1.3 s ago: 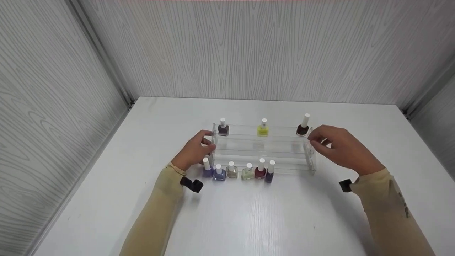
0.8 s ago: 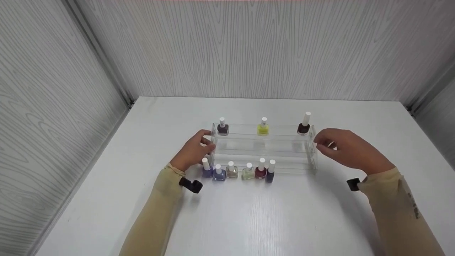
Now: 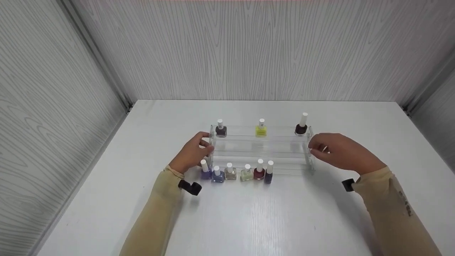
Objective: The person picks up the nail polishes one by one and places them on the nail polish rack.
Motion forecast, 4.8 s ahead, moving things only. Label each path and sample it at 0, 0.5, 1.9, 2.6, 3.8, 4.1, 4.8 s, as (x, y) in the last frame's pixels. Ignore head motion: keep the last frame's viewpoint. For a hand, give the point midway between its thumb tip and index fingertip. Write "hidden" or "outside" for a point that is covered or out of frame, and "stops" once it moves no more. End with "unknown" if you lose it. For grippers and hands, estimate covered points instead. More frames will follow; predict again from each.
navy blue nail polish bottle: (269, 174) (269, 174) (269, 174) (270, 173) (295, 178) stops
right hand: (308, 149) (291, 152) (268, 163) (267, 168) (295, 175) (291, 176) (291, 176)

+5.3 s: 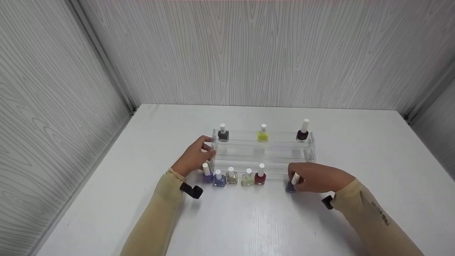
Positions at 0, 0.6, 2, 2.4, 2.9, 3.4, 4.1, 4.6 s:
navy blue nail polish bottle: (293, 183) (292, 183) (308, 140) (305, 142) (306, 144) (307, 143) (306, 145) (304, 147)
right hand: (292, 181) (291, 181) (303, 139) (300, 140) (302, 142) (302, 139) (302, 142) (301, 145)

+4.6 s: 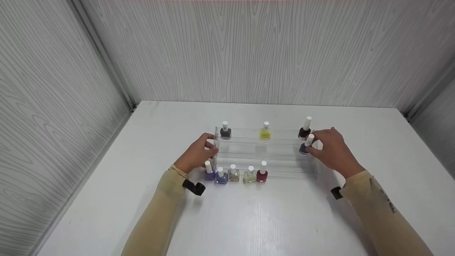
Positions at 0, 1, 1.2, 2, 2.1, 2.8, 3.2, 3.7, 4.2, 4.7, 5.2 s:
right hand: (303, 143) (305, 141) (310, 134) (309, 142) (309, 142) (306, 148) (305, 151) (305, 153) (306, 153) (304, 155) (300, 154)

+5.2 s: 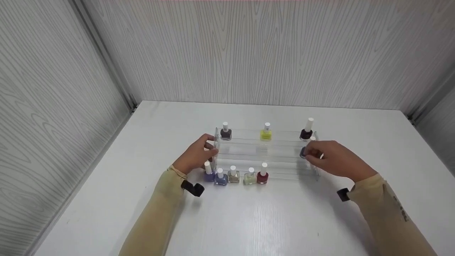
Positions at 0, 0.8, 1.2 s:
right hand: (302, 156) (279, 164) (267, 168)

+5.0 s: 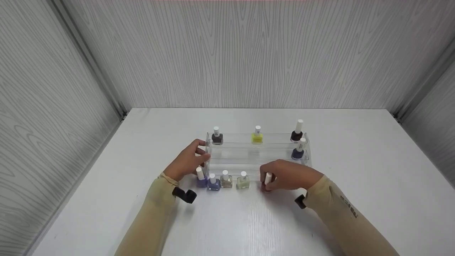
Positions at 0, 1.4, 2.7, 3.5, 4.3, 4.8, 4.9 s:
red nail polish bottle: (267, 183) (268, 184) (268, 184) (269, 185) (266, 151) (263, 144) (263, 143)
right hand: (263, 184) (265, 183) (264, 183) (266, 185) (262, 150) (259, 142) (260, 141)

